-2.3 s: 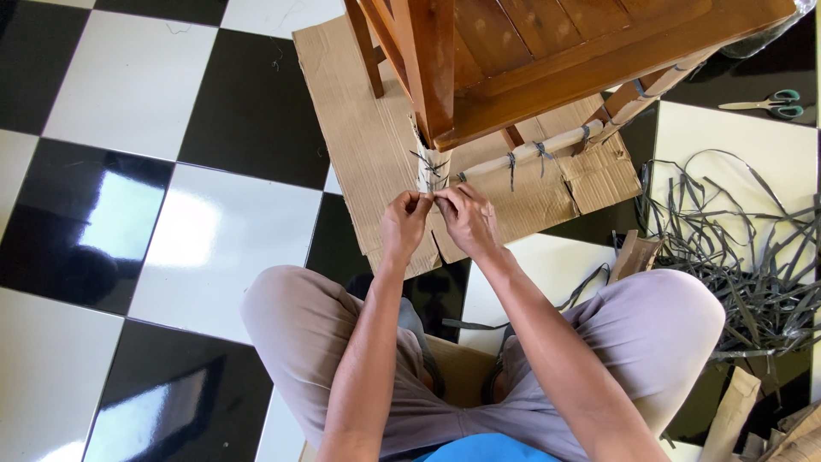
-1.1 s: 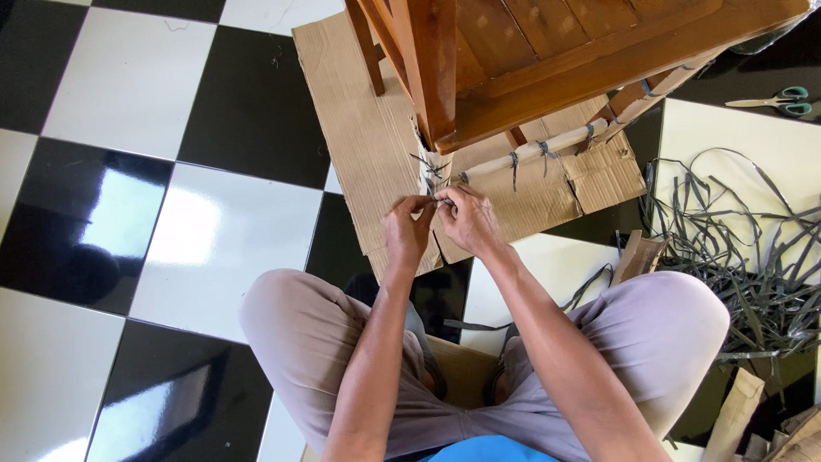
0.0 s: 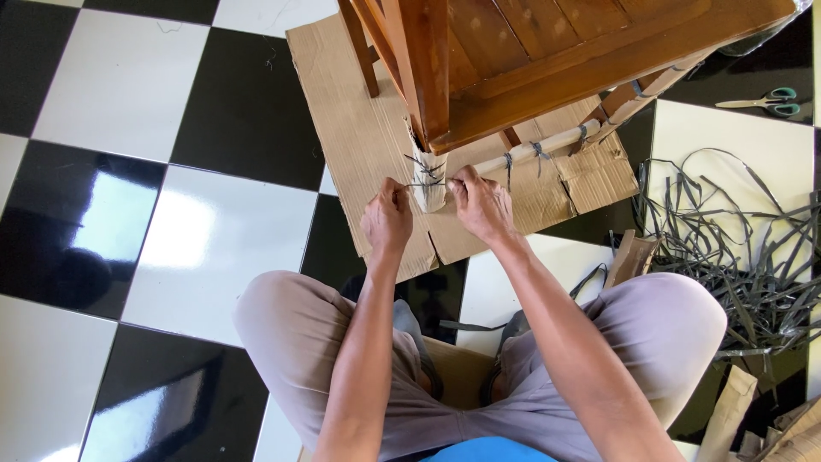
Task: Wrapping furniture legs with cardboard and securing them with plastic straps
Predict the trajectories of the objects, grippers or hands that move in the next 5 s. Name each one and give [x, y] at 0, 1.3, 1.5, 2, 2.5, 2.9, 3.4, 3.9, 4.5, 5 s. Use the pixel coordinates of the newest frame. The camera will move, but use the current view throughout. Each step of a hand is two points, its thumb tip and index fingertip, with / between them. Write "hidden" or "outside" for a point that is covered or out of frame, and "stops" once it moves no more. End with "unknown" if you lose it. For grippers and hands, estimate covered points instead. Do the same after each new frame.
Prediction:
short dark plastic strap: [427, 185] [435, 205] [436, 199] [435, 199] [430, 199] [432, 197] [428, 190] [431, 197] [436, 190] [433, 198]
left hand: [402, 193]/[402, 195] [438, 205]/[437, 204] [440, 207]/[438, 203] [434, 216]/[436, 207] [423, 198]/[427, 204] [428, 195]/[431, 197] [431, 197]/[430, 199] [429, 201]/[426, 197] [430, 198]/[430, 198] [427, 202]/[429, 205]
right hand: [456, 183]/[458, 187] [446, 212]/[446, 211] [440, 199]/[444, 196] [437, 198]/[437, 199] [439, 201]/[433, 199] [438, 196]/[437, 198] [444, 200]/[436, 196] stops

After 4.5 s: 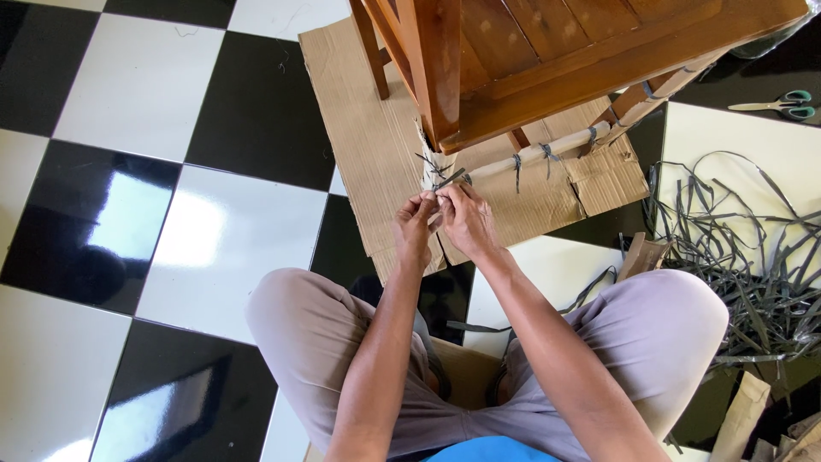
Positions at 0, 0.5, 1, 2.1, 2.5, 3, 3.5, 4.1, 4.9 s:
left hand: [433, 195]/[433, 195] [430, 199]/[432, 203] [429, 200]/[431, 202] [430, 198]/[431, 196] [432, 200]/[436, 199] [434, 200]/[428, 196] [435, 193]/[430, 194] [436, 192]/[432, 195] [449, 207]/[440, 207]
right hand: [444, 199]/[438, 197] [445, 200]/[435, 198] [446, 200]/[435, 197] [446, 195]/[444, 191] [445, 183]/[454, 178] [443, 192]/[446, 183] [443, 188]/[441, 191] [443, 186]/[438, 188] [511, 159]/[493, 153]

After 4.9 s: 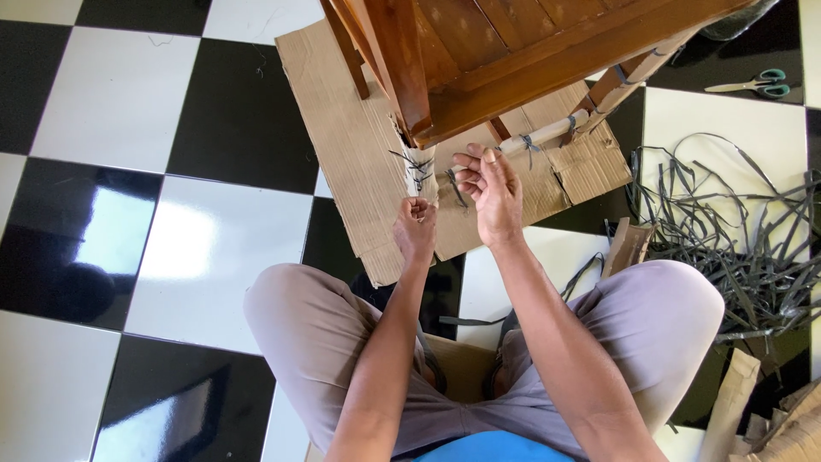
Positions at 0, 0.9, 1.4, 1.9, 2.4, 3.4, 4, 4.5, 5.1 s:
short dark plastic strap: hidden hidden hidden [630, 297] [542, 228] [465, 172] [407, 172] [410, 187] [418, 213]
left hand: [434, 205]/[426, 206] [491, 210]/[492, 225] [535, 302]/[530, 302] [535, 302]/[530, 302] [539, 238]/[549, 243] [392, 183]/[393, 176] [395, 179]/[399, 165] [391, 190]/[387, 193] [411, 213]/[409, 210]
right hand: [489, 155]/[472, 149] [535, 228]/[531, 228] [596, 281]/[596, 280] [622, 298]/[623, 292] [541, 260]/[542, 250] [469, 196]/[469, 189] [432, 176]/[427, 181] [436, 185]/[430, 183] [431, 220]/[426, 219]

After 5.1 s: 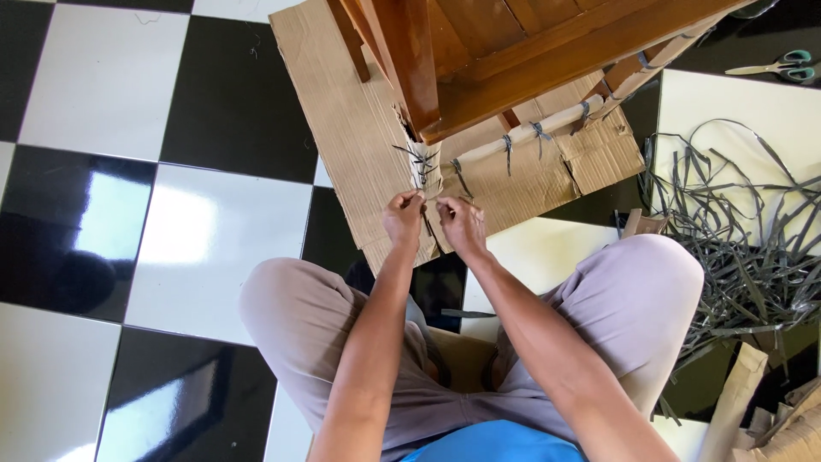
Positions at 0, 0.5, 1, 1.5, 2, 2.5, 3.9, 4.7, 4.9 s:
left hand: [420, 197]/[418, 195] [429, 201]/[425, 202] [434, 207]/[429, 208] [434, 217]/[433, 213] [424, 204]/[423, 203] [429, 204]/[429, 206] [421, 195]/[426, 197] [426, 216]/[430, 194] [428, 211]/[427, 204]
right hand: [440, 205]/[435, 204] [430, 224]/[428, 224] [449, 208]/[444, 204] [428, 202]/[427, 199] [433, 216]/[432, 215] [432, 217]/[432, 209] [431, 202]/[432, 206] stops

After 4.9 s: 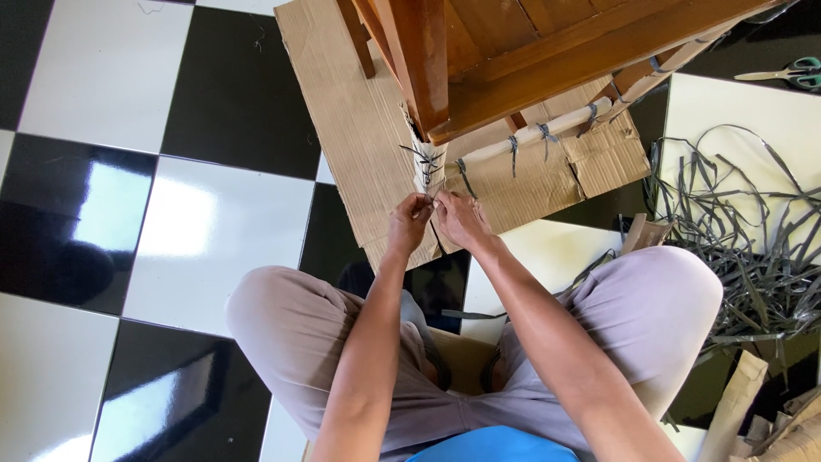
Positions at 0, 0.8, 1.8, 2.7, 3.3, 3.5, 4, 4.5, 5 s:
left hand: [431, 210]/[430, 203] [407, 187]/[408, 190] [421, 199]/[421, 196] [440, 209]/[437, 203] [432, 211]/[430, 204] [424, 205]/[425, 203] [417, 192]/[422, 196] [428, 192]/[427, 194] [426, 196]/[426, 195]
right hand: [440, 204]/[438, 208] [450, 192]/[446, 191] [451, 200]/[450, 202] [434, 196]/[439, 195] [438, 197]/[428, 192] stops

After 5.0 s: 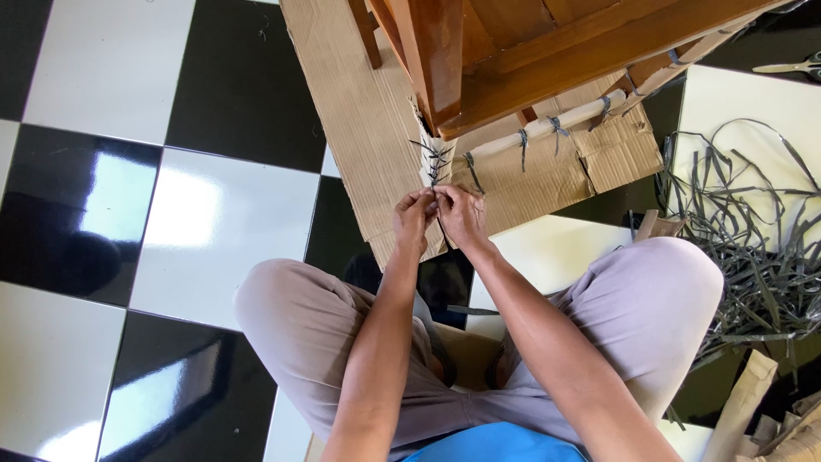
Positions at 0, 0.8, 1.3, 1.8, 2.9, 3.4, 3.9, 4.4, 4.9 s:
short dark plastic strap: [434, 190] [433, 190] [434, 188] [434, 182] [450, 180] stops
long dark plastic strap: hidden hidden hidden hidden hidden hidden hidden [630, 303] [641, 274]
left hand: [430, 194]/[430, 194] [432, 199]/[431, 195] [430, 192]/[431, 193] [433, 190]/[432, 192] [499, 238]/[495, 238] [535, 269]/[539, 265] [540, 277]/[540, 273] [538, 276]/[536, 273] [542, 271]/[539, 268]
right hand: [442, 196]/[434, 193] [442, 197]/[433, 195] [437, 192]/[437, 194] [447, 178]/[447, 181] [540, 216]/[532, 217] [594, 266]/[587, 267] [640, 293]/[641, 297] [629, 304]/[630, 302] [622, 262]/[636, 261]

